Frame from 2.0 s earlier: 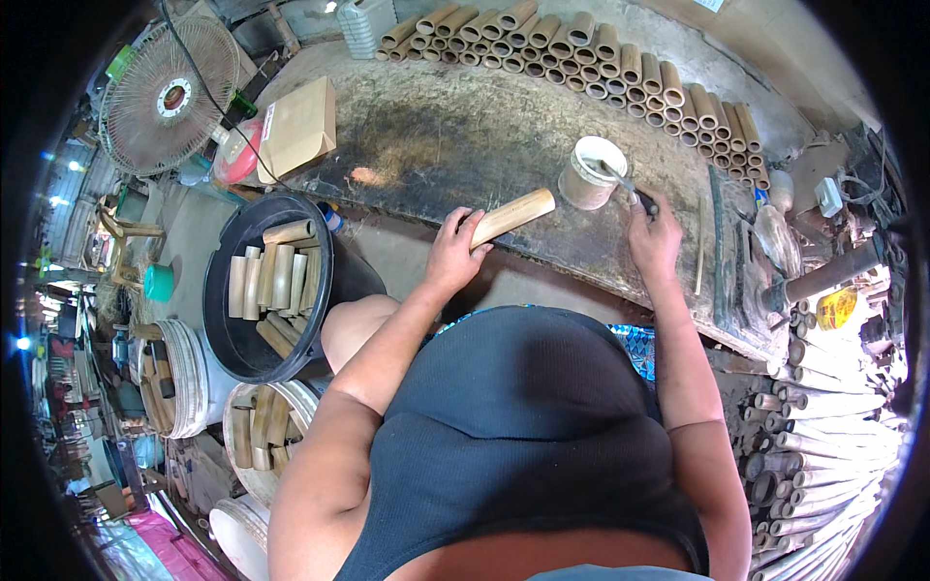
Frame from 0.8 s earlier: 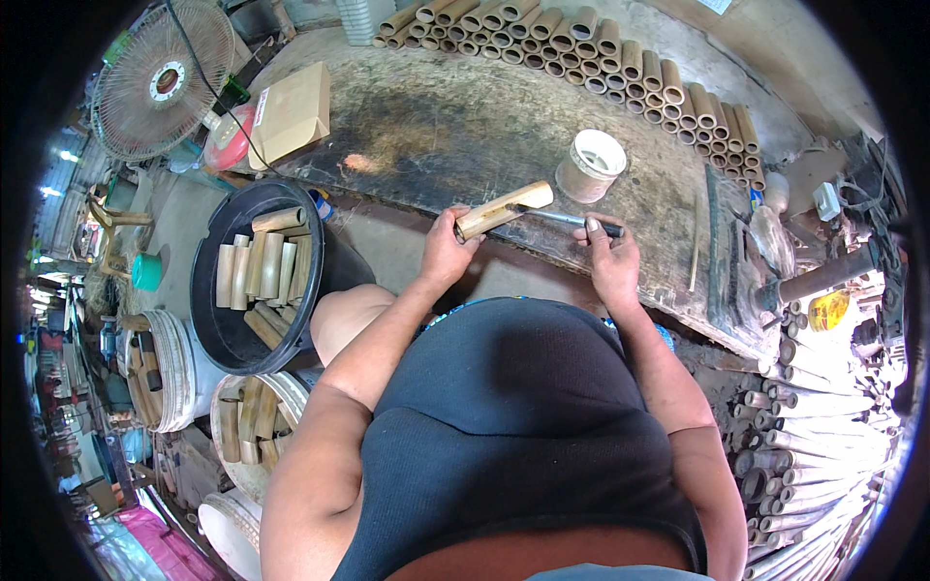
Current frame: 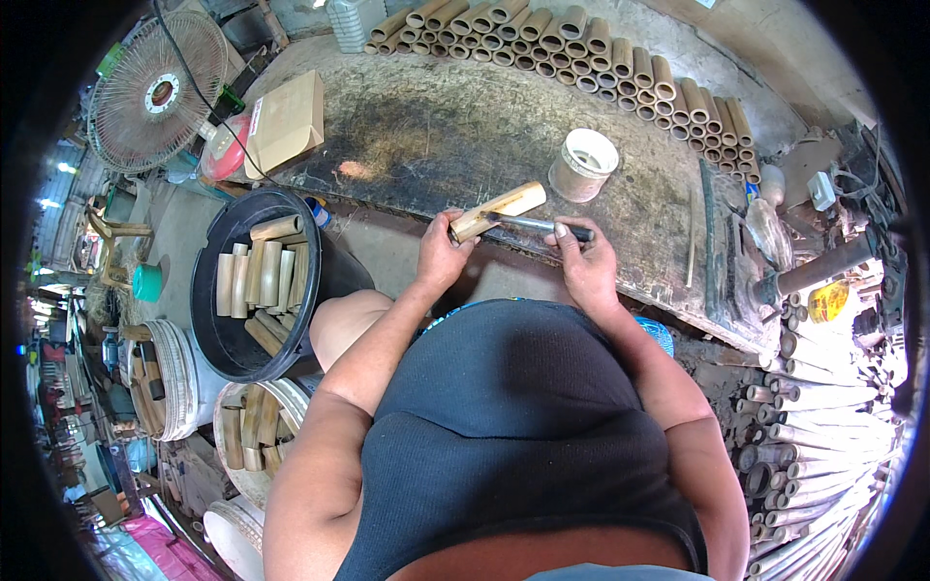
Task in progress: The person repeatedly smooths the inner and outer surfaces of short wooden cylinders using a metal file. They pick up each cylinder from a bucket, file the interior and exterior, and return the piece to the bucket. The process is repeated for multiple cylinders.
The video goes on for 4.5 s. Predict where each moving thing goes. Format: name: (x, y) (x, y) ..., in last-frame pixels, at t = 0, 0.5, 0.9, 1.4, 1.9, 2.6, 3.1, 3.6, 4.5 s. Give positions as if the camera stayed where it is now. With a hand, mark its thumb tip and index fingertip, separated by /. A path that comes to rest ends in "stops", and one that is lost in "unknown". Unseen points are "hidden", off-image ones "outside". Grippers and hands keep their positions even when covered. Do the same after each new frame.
dark-handled metal brush tool: (538, 225) (564, 212) (552, 208) (541, 210) (524, 218) (518, 227) (523, 225) (564, 204) (615, 185)
left hand: (474, 238)/(457, 217) (464, 224)/(456, 217) (467, 227)/(458, 217) (467, 228)/(457, 219) (468, 229)/(454, 214) (461, 226)/(461, 230) (463, 228)/(462, 229) (463, 227)/(462, 227) (448, 223)/(453, 224)
right hand: (559, 227)/(556, 221) (586, 218)/(585, 211) (571, 212)/(571, 207) (557, 214)/(557, 206) (542, 224)/(545, 214) (533, 232)/(537, 220) (537, 230)/(542, 218) (578, 206)/(583, 200) (643, 201)/(638, 195)

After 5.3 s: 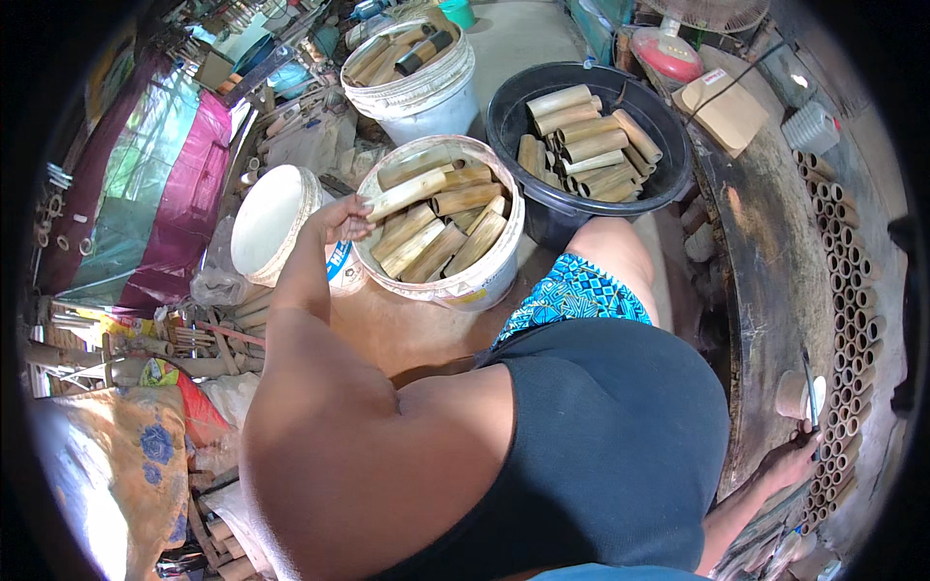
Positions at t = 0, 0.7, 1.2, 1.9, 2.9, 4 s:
dark-handled metal brush tool: (811, 389) (808, 410) (801, 419) (800, 417) (812, 418) (816, 413)
slim pale bamboo tube: (405, 193) (470, 197) (478, 197) (484, 179) hidden (630, 236)
wide tan bamboo tube: hidden hidden hidden hidden (595, 157) (780, 356)
left hand: (371, 207)/(372, 201) (454, 215)/(440, 194) (479, 233)/(458, 213) (493, 196)/(473, 178) (591, 151)/(575, 141) (781, 374)/(794, 345)
right hand: (820, 434)/(811, 420) (816, 444)/(809, 437) (809, 449)/(800, 441) (807, 447)/(804, 437) (814, 433)/(816, 434) (820, 447)/(819, 432)

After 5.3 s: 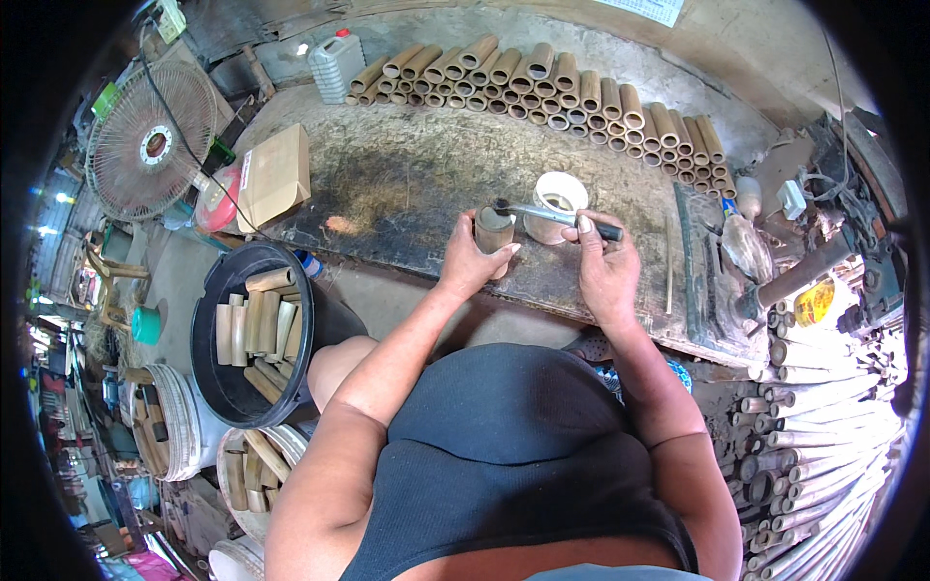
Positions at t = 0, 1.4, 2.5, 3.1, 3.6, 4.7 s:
dark-handled metal brush tool: (558, 218) (556, 224) (567, 244) (551, 272) (544, 259) (546, 269)
wide tan bamboo tube: (494, 238) (489, 236) (484, 233) (475, 233) (485, 243) (483, 240)
left hand: (516, 252)/(481, 212) (522, 254)/(482, 220) (496, 245)/(485, 213) (494, 250)/(492, 223) (507, 256)/(487, 219) (500, 259)/(495, 227)
right hand: (584, 222)/(581, 213) (577, 231)/(574, 221) (588, 250)/(586, 238) (565, 280)/(565, 266) (565, 264)/(559, 252) (555, 273)/(556, 267)

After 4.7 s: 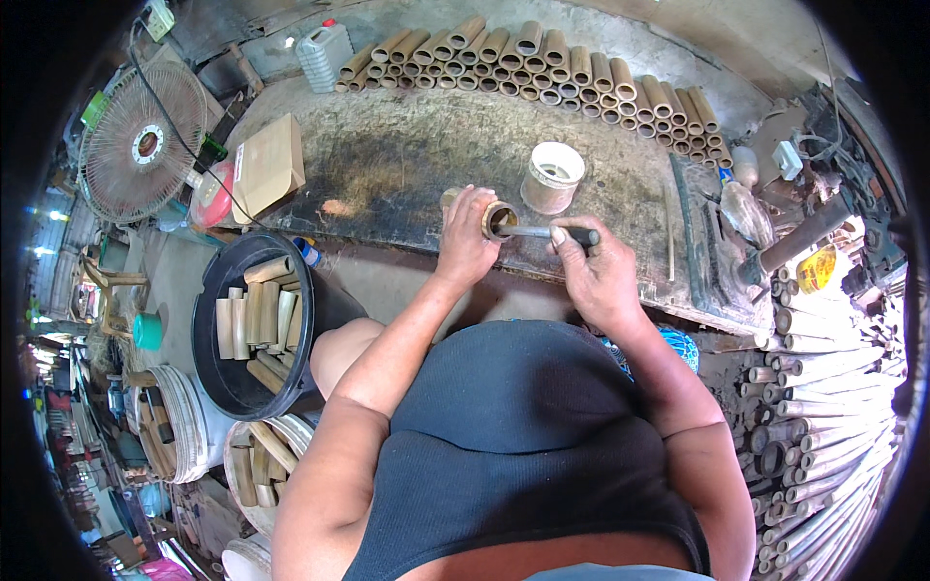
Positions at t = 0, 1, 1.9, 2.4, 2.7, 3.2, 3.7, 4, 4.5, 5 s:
dark-handled metal brush tool: (546, 232) (535, 239) (524, 233) (519, 234) (521, 231) stops
wide tan bamboo tube: (481, 212) (493, 211) (497, 230) (490, 232) (489, 229) (480, 223) (486, 226) (486, 224) (476, 225) (477, 223)
left hand: (499, 231)/(492, 197) (506, 235)/(483, 193) (520, 254)/(506, 206) (513, 256)/(499, 207) (514, 251)/(492, 204) (512, 238)/(480, 200) (512, 245)/(488, 204) (511, 244)/(485, 201) (508, 241)/(474, 203) (508, 238)/(475, 206)
right hand: (555, 236)/(556, 230) (538, 260)/(542, 242) (524, 242)/(524, 227) (523, 250)/(519, 225) (523, 245)/(523, 227) (516, 236)/(519, 222) (518, 230)/(522, 223) (520, 228)/(526, 223) (513, 227)/(513, 219) (515, 231)/(516, 222)

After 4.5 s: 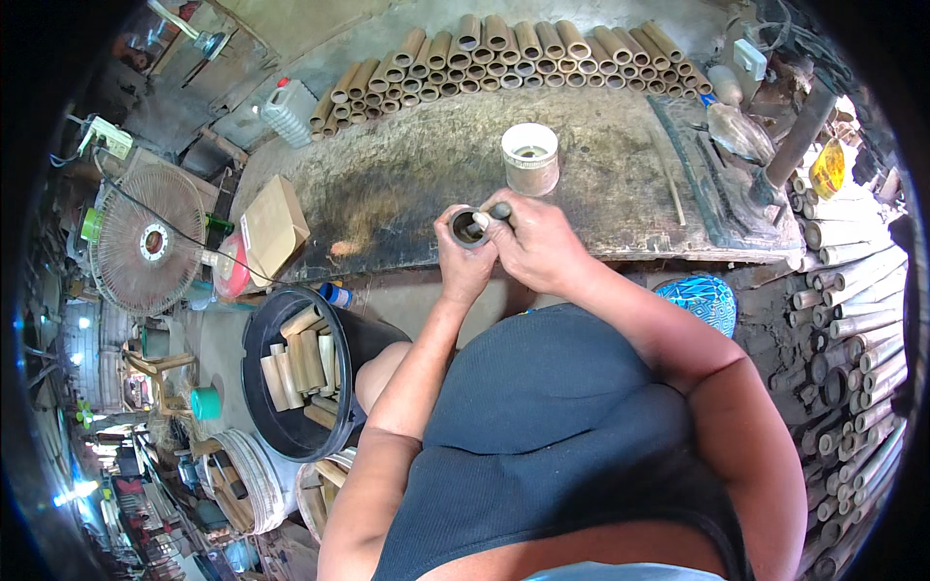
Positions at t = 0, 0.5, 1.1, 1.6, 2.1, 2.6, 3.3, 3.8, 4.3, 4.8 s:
dark-handled metal brush tool: (487, 218) (489, 220) (489, 216) (496, 206) (502, 201) (511, 203) (556, 141) (575, 150) (541, 147) (502, 161)
wide tan bamboo tube: (468, 228) (469, 226) (473, 225) (477, 220) (481, 217) (486, 216) (438, 193) (460, 210) (465, 198) (467, 203)
left hand: (503, 234)/(460, 208) (502, 231)/(462, 210) (505, 231)/(461, 207) (505, 228)/(466, 206) (502, 229)/(464, 203) (502, 235)/(468, 206) (445, 206)/(400, 189) (483, 192)/(433, 183) (479, 203)/(448, 181) (487, 203)/(449, 188)
right hand: (489, 222)/(488, 214) (490, 226)/(488, 217) (489, 219)/(494, 213) (496, 212)/(501, 205) (507, 203)/(504, 192) (514, 210)/(520, 196) (571, 137)/(575, 131) (590, 156)/(591, 146) (585, 137)/(571, 136) (532, 151)/(525, 151)

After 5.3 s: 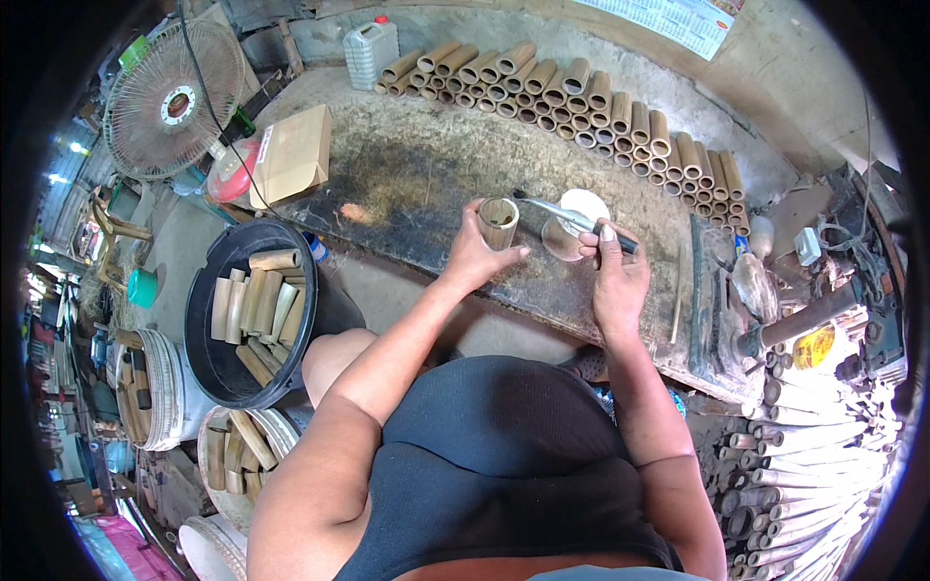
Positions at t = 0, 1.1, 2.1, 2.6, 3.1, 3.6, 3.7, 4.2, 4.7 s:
dark-handled metal brush tool: (577, 221) (543, 228) (563, 250) (549, 272) (551, 264) (544, 263) (540, 267) (544, 278) (540, 292)
wide tan bamboo tube: (497, 228) (484, 239) (472, 235) (468, 235) (470, 238) (490, 242) (488, 242) (486, 246) (495, 253)
left hand: (521, 249)/(484, 208) (511, 247)/(475, 219) (503, 256)/(483, 213) (489, 257)/(494, 224) (500, 261)/(492, 220) (507, 271)/(493, 221) (507, 274)/(495, 224) (504, 275)/(493, 226) (509, 286)/(502, 234)
right hand: (605, 229)/(598, 222) (570, 239)/(566, 228) (586, 256)/(589, 244) (560, 282)/(565, 267) (563, 278)/(567, 263) (551, 283)/(557, 261) (548, 288)/(554, 264) (556, 295)/(553, 271) (559, 308)/(539, 284)

